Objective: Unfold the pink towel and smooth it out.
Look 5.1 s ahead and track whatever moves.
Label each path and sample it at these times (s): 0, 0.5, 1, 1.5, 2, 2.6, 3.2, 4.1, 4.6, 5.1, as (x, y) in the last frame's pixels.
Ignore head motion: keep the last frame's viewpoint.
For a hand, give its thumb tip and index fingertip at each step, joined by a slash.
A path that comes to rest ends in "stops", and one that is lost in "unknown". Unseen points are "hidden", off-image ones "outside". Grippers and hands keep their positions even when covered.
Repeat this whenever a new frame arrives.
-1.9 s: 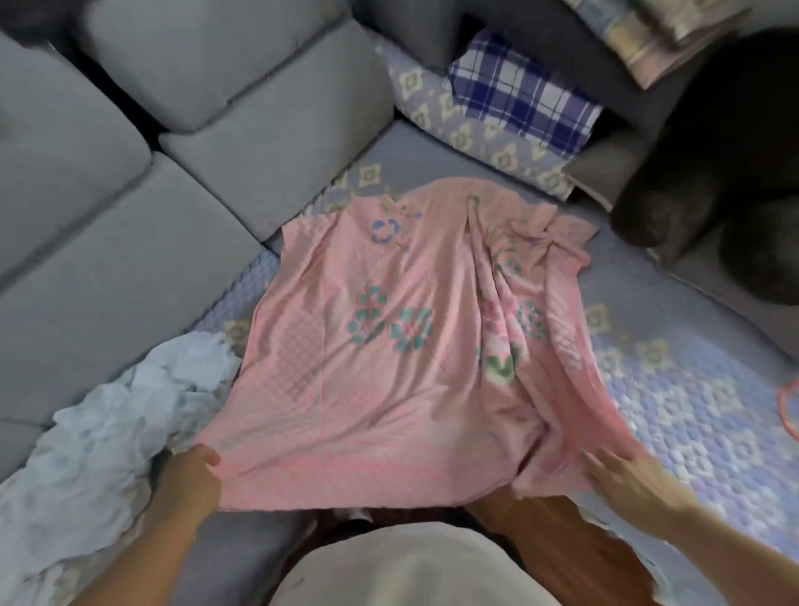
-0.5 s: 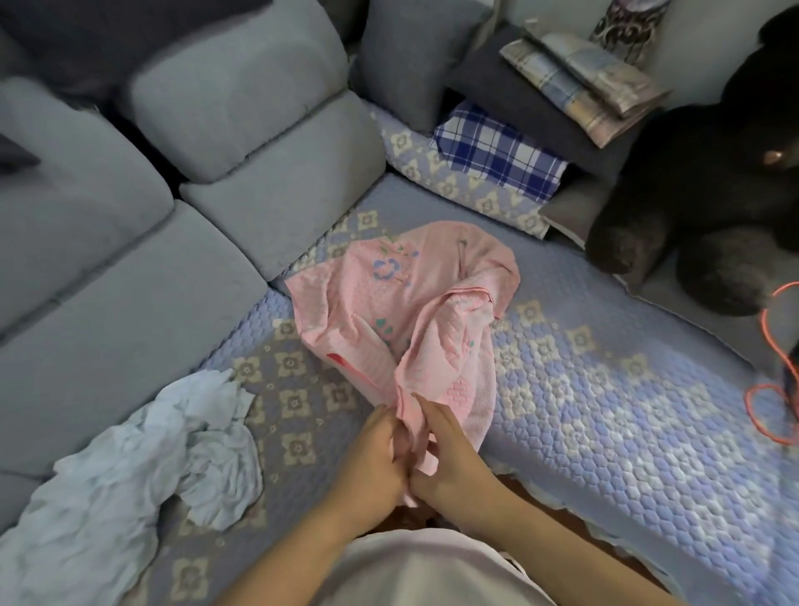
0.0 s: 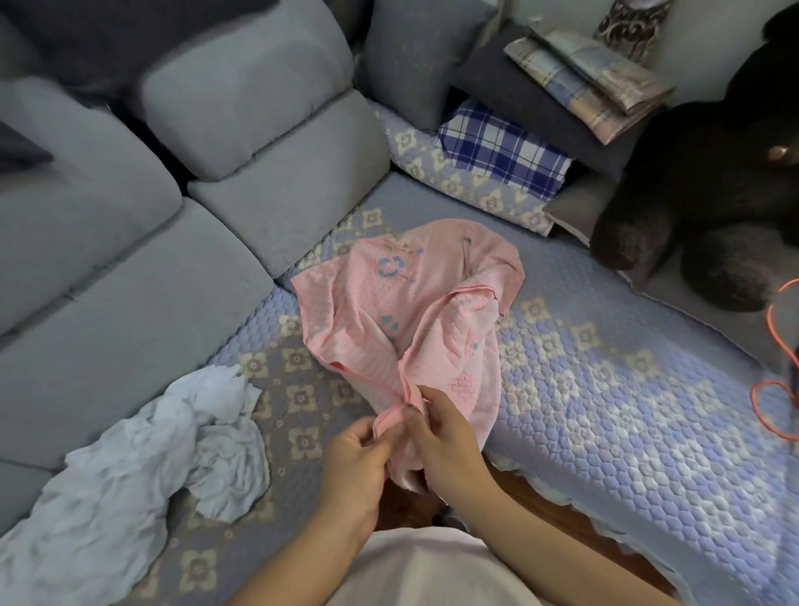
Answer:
pink floral towel: (418, 325) (410, 372) (373, 339) (377, 343) (376, 361) (367, 336) (435, 318) (478, 314) (445, 264) (422, 230)
left hand: (407, 428)/(409, 421) (297, 477)/(305, 470) (363, 443)/(382, 451) (376, 439)/(376, 467) (363, 445)/(382, 456) (374, 444)/(387, 447) (422, 323)/(429, 322) (564, 137)/(567, 125) unknown
right hand: (409, 408)/(403, 393) (602, 325)/(573, 347) (379, 434)/(375, 430) (393, 422)/(390, 434) (479, 365)/(470, 367) (378, 450)/(369, 445) (481, 509)/(487, 486) (406, 453)/(451, 433) unknown

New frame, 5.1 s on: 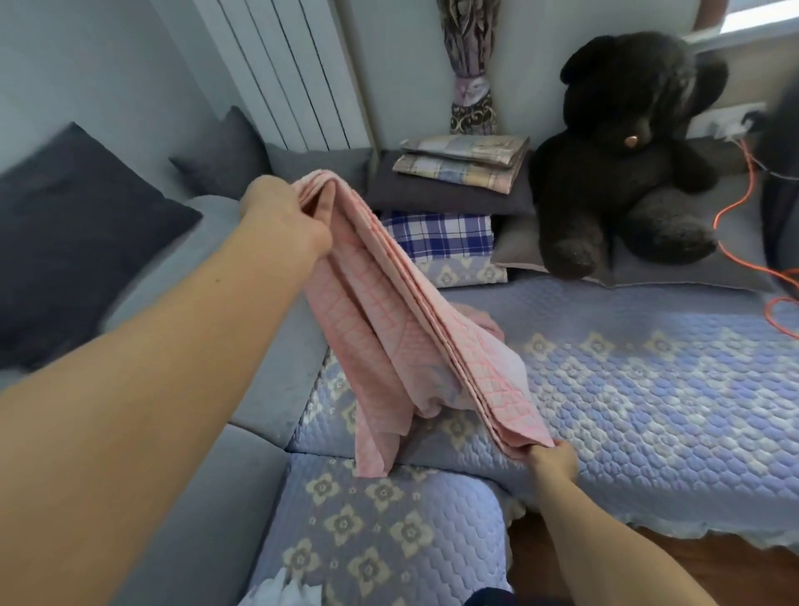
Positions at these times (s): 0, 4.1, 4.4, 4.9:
pink floral towel: (412, 325) (575, 335) (611, 333) (616, 364)
left hand: (280, 200)/(295, 188) (619, 536)/(621, 525) outside outside
right hand: (529, 442)/(541, 445) (660, 226)/(644, 230) (716, 241)/(707, 243) outside

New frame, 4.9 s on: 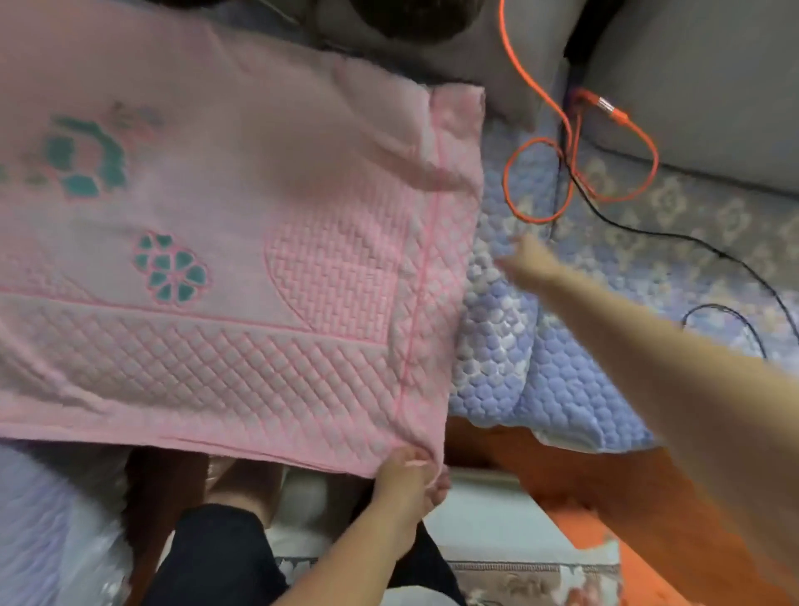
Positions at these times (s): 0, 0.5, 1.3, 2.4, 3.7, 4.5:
pink floral towel: (225, 250) (224, 243) (215, 226) outside (59, 269) (106, 284)
left hand: (434, 483)/(438, 470) (450, 511)/(451, 480) (264, 328)/(265, 283) outside outside outside
right hand: (497, 263)/(504, 256) (462, 329)/(469, 328) (475, 195)/(497, 170) outside (44, 418)/(41, 417) (233, 437)/(233, 431)

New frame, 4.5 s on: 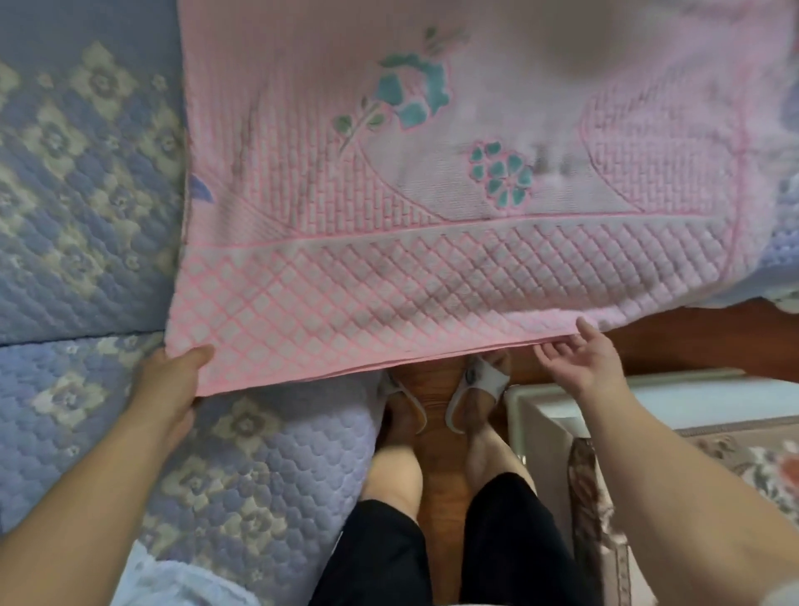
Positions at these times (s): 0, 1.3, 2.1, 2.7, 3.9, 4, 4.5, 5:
pink floral towel: (462, 175) (586, 120) (528, 138) outside outside outside hidden hidden
left hand: (217, 348)/(214, 335) (495, 269)/(505, 256) (309, 306)/(300, 282) (482, 270)/(452, 241) outside unknown
right hand: (573, 321)/(554, 323) (670, 273)/(646, 258) (693, 181)/(730, 134) (516, 242)/(551, 260) (612, 286)/(647, 229) (604, 310)/(640, 259) (627, 350)/(632, 216) outside/(741, 219)

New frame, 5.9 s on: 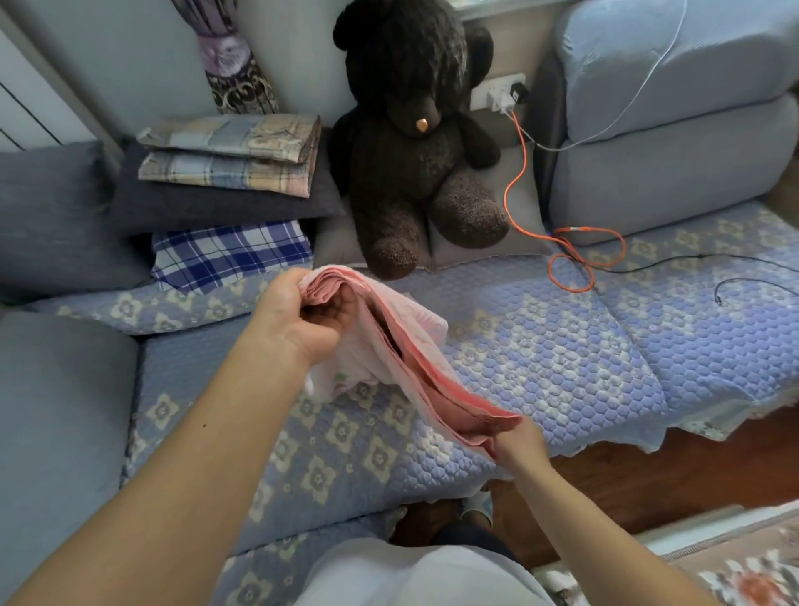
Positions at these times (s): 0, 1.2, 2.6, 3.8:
pink floral towel: (393, 356) outside (335, 419) (273, 501)
right hand: (490, 424)/(489, 427) outside (442, 442)/(451, 449) (352, 502)/(322, 528)

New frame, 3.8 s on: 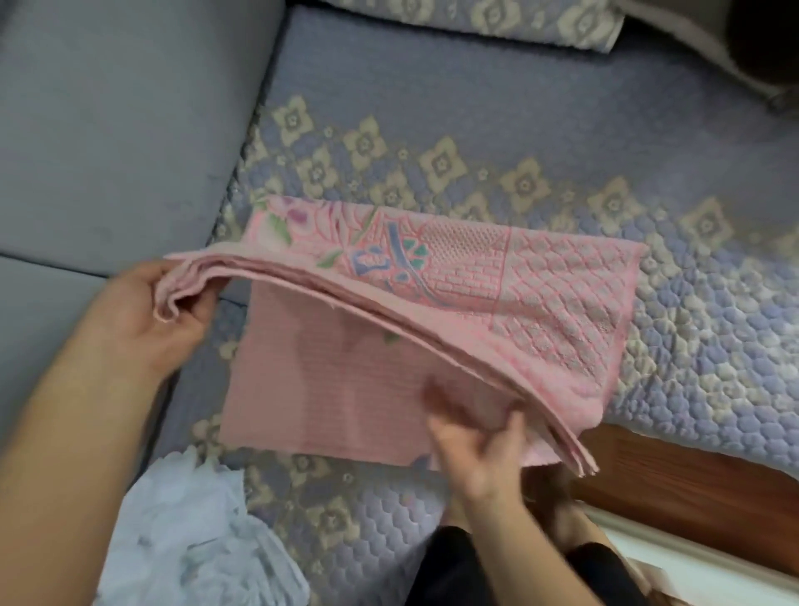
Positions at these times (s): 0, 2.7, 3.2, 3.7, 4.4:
pink floral towel: (431, 331) (461, 280) (458, 279) (491, 270) (430, 334)
right hand: (517, 387)/(450, 382) (612, 253)/(615, 249) (632, 257)/(633, 252) (638, 240)/(646, 243) (575, 425)/(569, 428)

